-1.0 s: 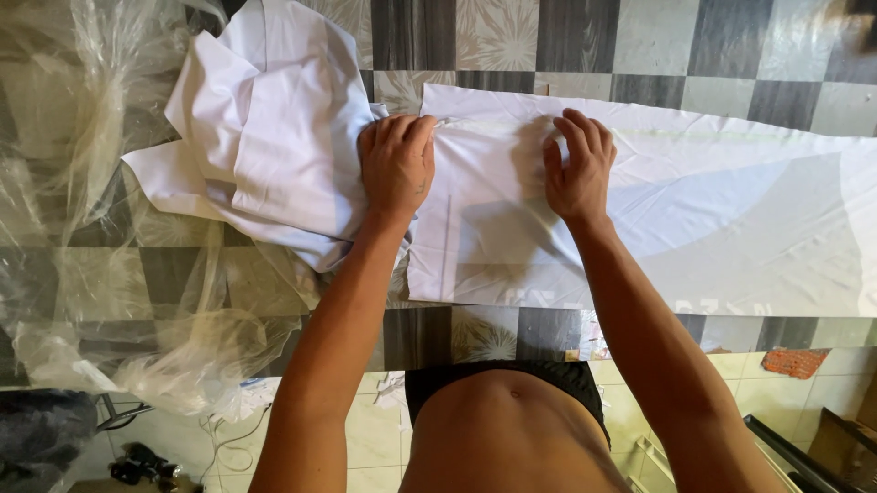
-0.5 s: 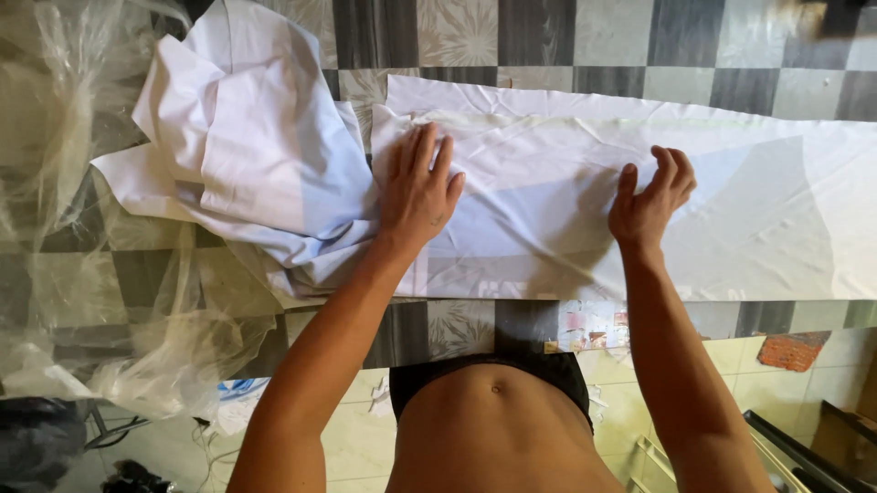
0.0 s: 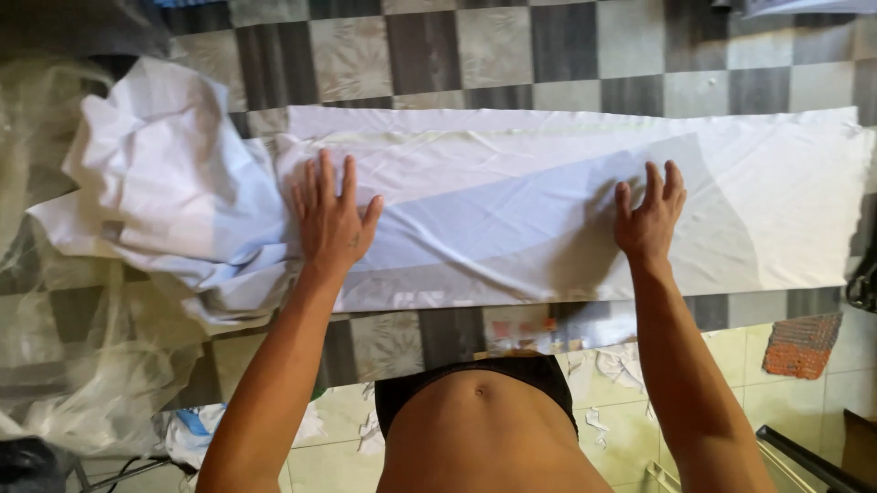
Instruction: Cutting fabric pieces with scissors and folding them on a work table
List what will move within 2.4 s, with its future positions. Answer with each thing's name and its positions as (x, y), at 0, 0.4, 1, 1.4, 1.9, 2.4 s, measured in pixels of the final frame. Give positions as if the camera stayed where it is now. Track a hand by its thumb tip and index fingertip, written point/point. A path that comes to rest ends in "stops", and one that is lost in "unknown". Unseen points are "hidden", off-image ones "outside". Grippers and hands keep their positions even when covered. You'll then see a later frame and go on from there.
black tailor scissors: (866, 274) (866, 274) (866, 274) (866, 274) (863, 250) (848, 312)
long white fabric with blue and grey print: (562, 208) (581, 211) stops
left hand: (380, 199)/(349, 158) (383, 200)/(349, 163) (386, 198)/(339, 169) (385, 199)/(338, 169) (378, 257)/(328, 242) (390, 257)/(330, 243)
right hand: (621, 182)/(651, 163) (717, 198)/(754, 174) (765, 141)/(780, 119) (765, 143)/(783, 121) (860, 283)/outside (842, 354)/(831, 342)

